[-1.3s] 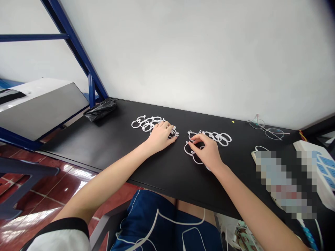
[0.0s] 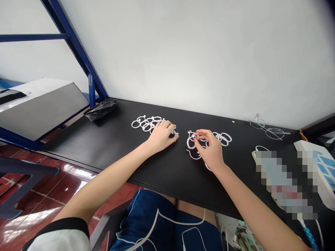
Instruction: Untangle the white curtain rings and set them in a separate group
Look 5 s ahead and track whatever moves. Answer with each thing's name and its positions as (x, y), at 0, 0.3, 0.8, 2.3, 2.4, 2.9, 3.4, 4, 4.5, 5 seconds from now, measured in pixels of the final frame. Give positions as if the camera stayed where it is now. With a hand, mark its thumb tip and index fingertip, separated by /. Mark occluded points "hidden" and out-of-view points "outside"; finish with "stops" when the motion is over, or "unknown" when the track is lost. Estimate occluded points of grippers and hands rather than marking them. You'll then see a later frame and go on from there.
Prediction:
white curtain ring: (192, 142) (193, 140) (194, 139) (184, 138) (183, 138) (181, 138) (180, 139) (183, 137) (182, 135) (178, 133)
white curtain ring: (195, 153) (193, 151) (196, 147) (181, 147) (182, 149) (179, 146) (177, 147) (181, 146) (185, 141) (186, 138)
left hand: (177, 136)/(176, 128) (178, 136)/(178, 128) (186, 141)/(184, 137) (185, 132)/(177, 142) (185, 132)/(176, 142) (185, 133)/(175, 142) (185, 132)/(172, 140) (185, 131)/(179, 141) (184, 129)/(179, 140) (180, 124)/(173, 136)
right hand: (196, 139)/(196, 133) (197, 138)/(199, 131) (197, 137)/(201, 130) (192, 139)/(196, 134) (192, 139)/(195, 134) (192, 139)/(194, 135) (193, 139)/(193, 136) (180, 152)/(195, 152) (187, 144)/(196, 150) (190, 142)/(195, 144)

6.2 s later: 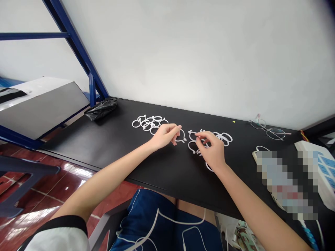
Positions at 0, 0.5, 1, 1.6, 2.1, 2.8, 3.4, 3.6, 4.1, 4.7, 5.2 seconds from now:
white curtain ring: (179, 135) (181, 137) (184, 136) (183, 139) (183, 140) (182, 139) (171, 131) (172, 131) (172, 131) hidden hidden
left hand: (182, 126)/(177, 136) (185, 127)/(183, 138) (189, 146)/(189, 134) (188, 150)/(191, 139) (188, 151)/(191, 141) (189, 148)/(187, 140) (175, 131)/(170, 127) (173, 131)/(169, 128) (172, 133)/(171, 128) (176, 135)/(173, 129) (175, 133)/(176, 128)
right hand: (198, 139)/(194, 137) (189, 143)/(186, 142) (193, 139)/(191, 139) (194, 142)/(194, 149) (194, 144)/(194, 151) (194, 142)/(194, 149) (193, 141)/(195, 147) (192, 141)/(195, 147) (186, 145)/(191, 149) (184, 148)/(189, 148) (186, 148)/(186, 148)

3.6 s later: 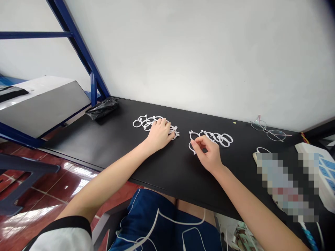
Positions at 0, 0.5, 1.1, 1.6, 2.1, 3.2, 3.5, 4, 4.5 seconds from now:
white curtain ring: (194, 146) (193, 146) (191, 144) (188, 143) (188, 145) (188, 136) (188, 139) (189, 140) (186, 135)
left hand: (174, 131)/(169, 128) (172, 133)/(171, 128) (177, 135)/(174, 130) (176, 133)/(177, 129) (176, 131)/(179, 129) (185, 144)/(192, 130) (188, 144)/(191, 135) (189, 147)/(193, 133) (188, 143)/(190, 133)
right hand: (193, 142)/(195, 148) (187, 146)/(192, 149) (185, 149)/(189, 148) (187, 148)/(187, 149) (186, 150)/(186, 150) (196, 139)/(200, 136) (196, 139)/(198, 136) (197, 138)/(198, 135) (195, 138)/(194, 135)

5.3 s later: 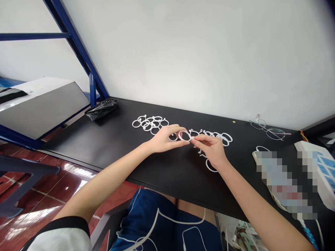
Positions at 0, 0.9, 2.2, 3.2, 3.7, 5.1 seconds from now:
white curtain ring: (184, 136) (184, 133) (184, 133) (180, 133) (167, 125) hidden
left hand: (188, 143)/(188, 134) (187, 138)/(189, 133) (187, 139)/(189, 133) (185, 139)/(180, 131) (172, 125)/(167, 121) (176, 129)/(176, 126)
right hand: (191, 141)/(192, 140) (196, 138)/(194, 137) (196, 137)/(195, 139) (200, 135)/(200, 133) (194, 142)/(193, 138) (194, 141)/(193, 140)

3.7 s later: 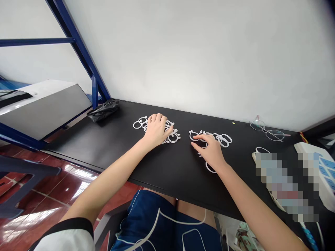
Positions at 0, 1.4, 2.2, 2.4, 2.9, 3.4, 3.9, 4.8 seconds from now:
white curtain ring: (194, 136) (193, 138) (189, 138) (189, 138) (189, 137) (190, 137) (189, 137) (187, 136)
left hand: (173, 126)/(167, 122) (177, 130)/(176, 127) (187, 138)/(188, 134) (188, 139)/(188, 137) (189, 141)/(188, 142) (189, 142)/(188, 143) (188, 142)/(188, 143) (191, 140)/(188, 136)

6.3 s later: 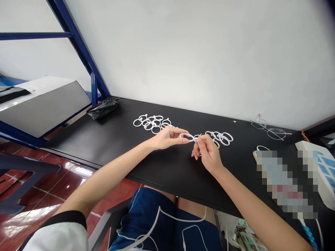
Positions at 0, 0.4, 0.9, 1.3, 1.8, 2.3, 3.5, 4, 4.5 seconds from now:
white curtain ring: (186, 137) (186, 136) (186, 131) (174, 125) (171, 127) (171, 127) hidden hidden hidden
left hand: (190, 141)/(193, 139) (189, 141)/(193, 139) (188, 134)/(188, 131) (179, 129)/(175, 123) (175, 129)/(169, 128) (173, 129)/(167, 130) (177, 128)/(178, 125) (184, 135)/(184, 138) (187, 139)/(186, 140)
right hand: (199, 139)/(197, 146) (199, 139)/(197, 145) (202, 135)/(198, 140) (199, 135)/(199, 139) (198, 135)/(198, 137) (198, 135)/(198, 137) (197, 138)/(200, 133) (194, 141)/(198, 134) (194, 140)/(197, 133)

